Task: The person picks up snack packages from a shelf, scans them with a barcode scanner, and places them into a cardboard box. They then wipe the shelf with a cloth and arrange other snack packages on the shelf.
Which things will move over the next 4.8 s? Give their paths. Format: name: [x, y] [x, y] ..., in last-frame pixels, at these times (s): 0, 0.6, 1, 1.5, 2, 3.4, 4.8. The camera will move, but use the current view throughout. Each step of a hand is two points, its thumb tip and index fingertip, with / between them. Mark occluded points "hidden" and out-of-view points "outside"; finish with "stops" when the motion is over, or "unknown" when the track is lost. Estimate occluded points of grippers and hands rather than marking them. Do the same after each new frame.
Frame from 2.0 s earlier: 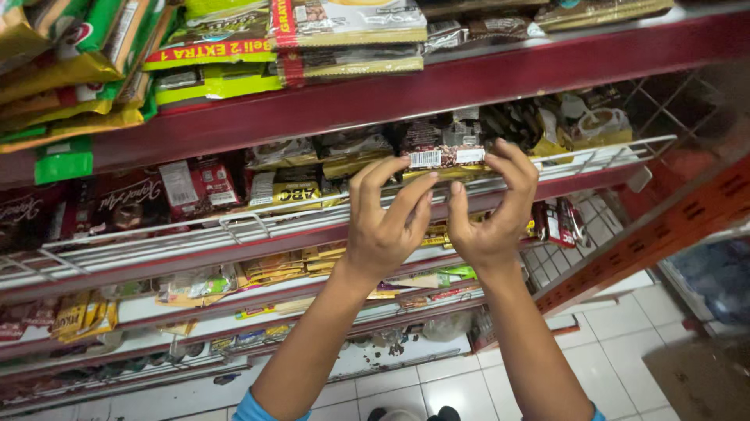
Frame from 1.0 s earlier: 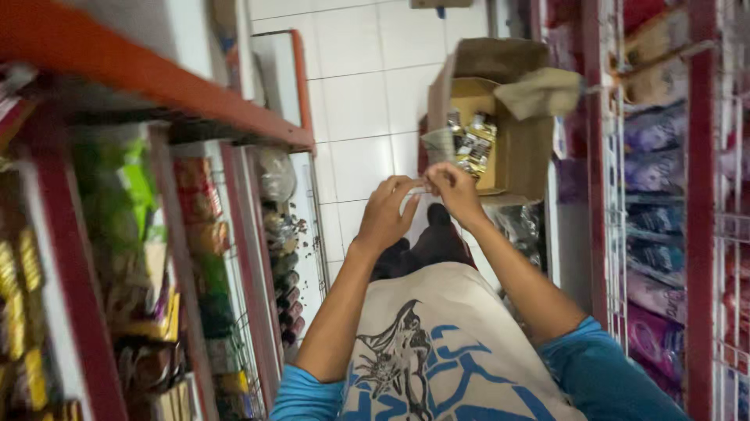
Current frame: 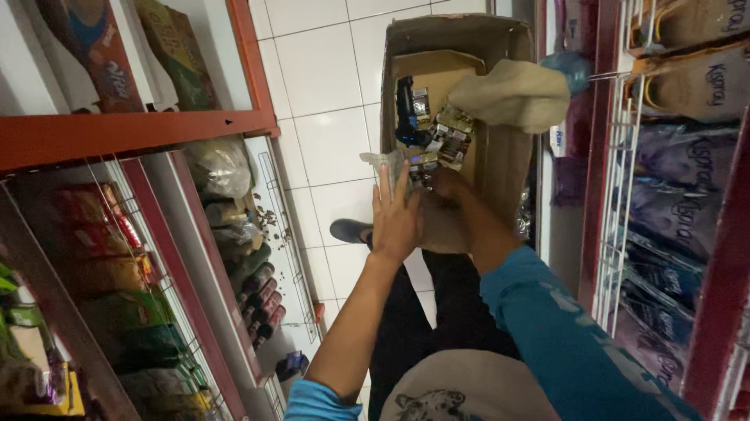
yellow and brown ABC sachet strip: [445, 143] [449, 164] [425, 214] [454, 284] [471, 339] [306, 415] outside
checkered cloth: [386, 163] [386, 163] [386, 163] [386, 163] [386, 163] [381, 260] outside
left hand: [421, 212]/[420, 189] [419, 212]/[416, 198] [418, 208]/[428, 209] [435, 302]/[451, 285] [431, 289]/[380, 239] [335, 352]/[300, 318] outside
right hand: [424, 186]/[433, 180] [459, 200]/[469, 205] [453, 240]/[464, 241] [457, 223]/[446, 198] [487, 267]/[484, 258] [394, 289]/[389, 257] outside

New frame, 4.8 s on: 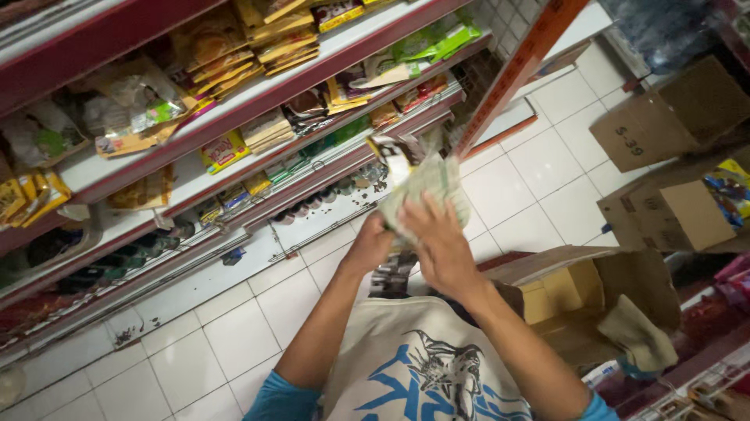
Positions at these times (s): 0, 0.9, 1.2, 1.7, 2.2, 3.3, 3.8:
yellow and brown ABC sachet strip: [396, 164] [401, 189] [415, 200] [300, 203] [297, 200] [315, 188] [418, 224]
checkered cloth: [428, 194] [426, 221] [437, 164] [405, 210] [364, 271] [403, 275] [465, 235]
left hand: [404, 224]/[414, 200] [382, 203]/[379, 172] [396, 206]/[395, 188] [298, 169]/[309, 173] [271, 153]/[284, 148] [284, 145]/[310, 131] [388, 174]/[391, 181]
right hand: [422, 238]/[405, 213] [429, 240]/[430, 217] [453, 209]/[445, 182] [435, 241]/[427, 222] [381, 271]/[373, 250] [385, 287]/[379, 259] [456, 229]/[448, 209]

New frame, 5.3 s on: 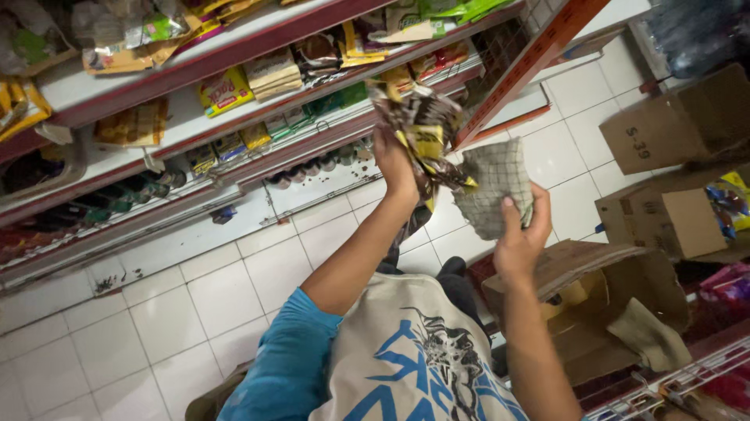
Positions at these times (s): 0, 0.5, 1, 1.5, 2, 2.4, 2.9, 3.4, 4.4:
yellow and brown ABC sachet strip: [422, 138] [482, 119] [495, 115] [481, 115] [481, 173] [462, 178] [470, 172] [535, 215] [560, 231]
checkered cloth: [495, 185] [485, 185] [495, 201] [458, 228] [505, 214] [506, 198] [487, 215] [570, 269] [665, 258]
left hand: [386, 127]/[400, 128] [458, 129]/[451, 137] [458, 106]/[454, 116] [446, 81]/[443, 91] [460, 170]/[459, 152] [454, 177]/[452, 162] [455, 164]/[456, 161] [530, 203]/[526, 196] [561, 217]/[555, 212]
right hand: [507, 201]/[515, 188] [474, 183]/[486, 175] [516, 200]/[519, 198] [452, 219]/[467, 216] [507, 186]/[525, 189] [521, 175]/[534, 178] [467, 236]/[481, 230] [593, 276]/[595, 281] [687, 247]/[692, 253]

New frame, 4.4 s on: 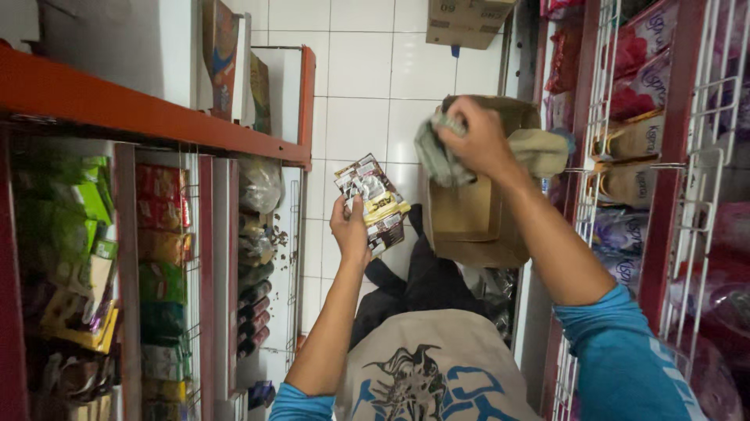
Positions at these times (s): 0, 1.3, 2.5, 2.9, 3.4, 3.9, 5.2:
yellow and brown ABC sachet strip: [373, 201] [386, 198] [343, 260] [267, 347] [241, 406] outside outside
checkered cloth: [441, 150] [434, 165] stops
black barcode scanner: hidden [452, 167] [435, 246] [370, 264] [285, 314] [234, 350] [222, 375]
left hand: [358, 196]/[355, 190] [382, 200]/[371, 193] [327, 267]/[329, 252] [262, 371]/[254, 353] outside outside outside/[179, 417]
right hand: [440, 128]/[450, 124] [448, 191]/[444, 183] [450, 251]/[436, 237] [380, 286]/[374, 267] [269, 357]/[266, 320] [201, 395]/[210, 373] outside/[183, 395]

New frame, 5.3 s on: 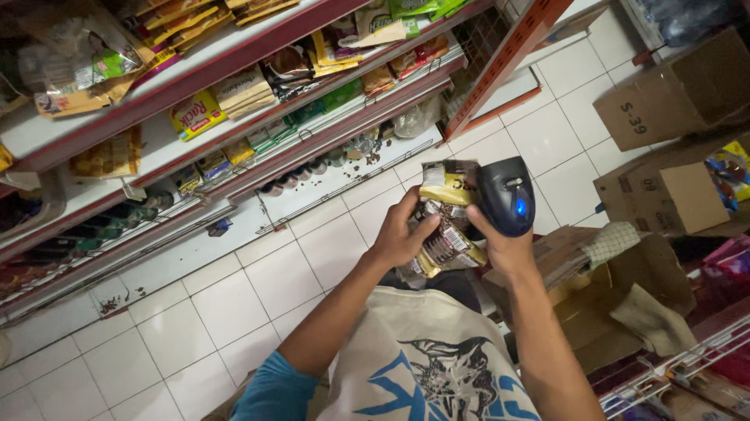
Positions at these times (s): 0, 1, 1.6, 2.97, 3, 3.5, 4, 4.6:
yellow and brown ABC sachet strip: [448, 218] [422, 187] [419, 180] [397, 198] [396, 197] [409, 205] [400, 199] [403, 197]
black barcode scanner: [506, 198] [474, 223] [471, 224] [449, 224] [447, 225] [469, 209] [454, 228] [461, 221]
left hand: [436, 218]/[433, 190] [417, 190]/[417, 182] [409, 181]/[411, 175] [397, 198]/[400, 194] [396, 196]/[399, 192] [398, 210]/[408, 202] [397, 199]/[401, 195] [395, 194]/[399, 179]
right hand: [468, 211]/[481, 184] [448, 242]/[453, 244] [448, 244]/[455, 226] [429, 246]/[435, 236] [427, 247]/[434, 237] [448, 222]/[451, 192] [436, 250]/[446, 251] [437, 240]/[442, 218]

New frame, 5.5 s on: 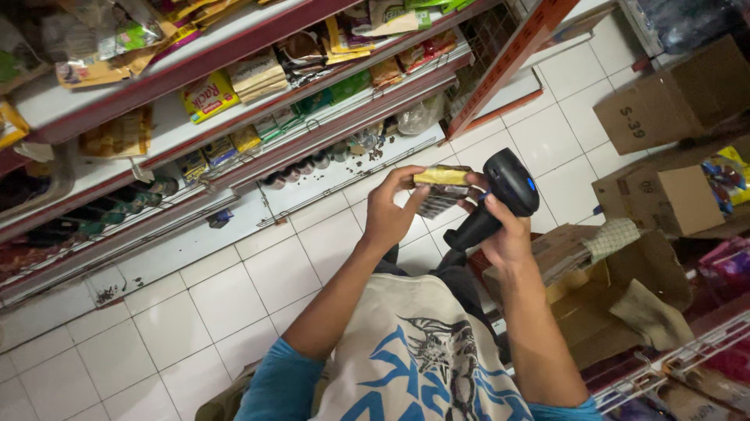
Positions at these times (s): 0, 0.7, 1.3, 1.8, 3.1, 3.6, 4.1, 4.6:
yellow and brown ABC sachet strip: [443, 187] [427, 183] [438, 205] [424, 182] [416, 170] [393, 151] [394, 179] [392, 195]
black barcode scanner: [504, 191] [488, 193] [507, 191] [499, 171] [473, 177] [440, 207] [449, 203] [451, 191]
left hand: [426, 190]/[422, 169] [421, 182]/[420, 170] [438, 190]/[434, 185] [425, 190]/[418, 170] [417, 199]/[405, 170] [399, 183]/[380, 155] [385, 171]/[388, 158] [388, 189]/[389, 182]
right hand: [488, 199]/[488, 170] [470, 206]/[471, 174] [462, 193]/[468, 186] [466, 175]/[480, 161] [450, 193]/[453, 168] [423, 230]/[429, 231] [428, 223]/[435, 209] [427, 208]/[430, 197]

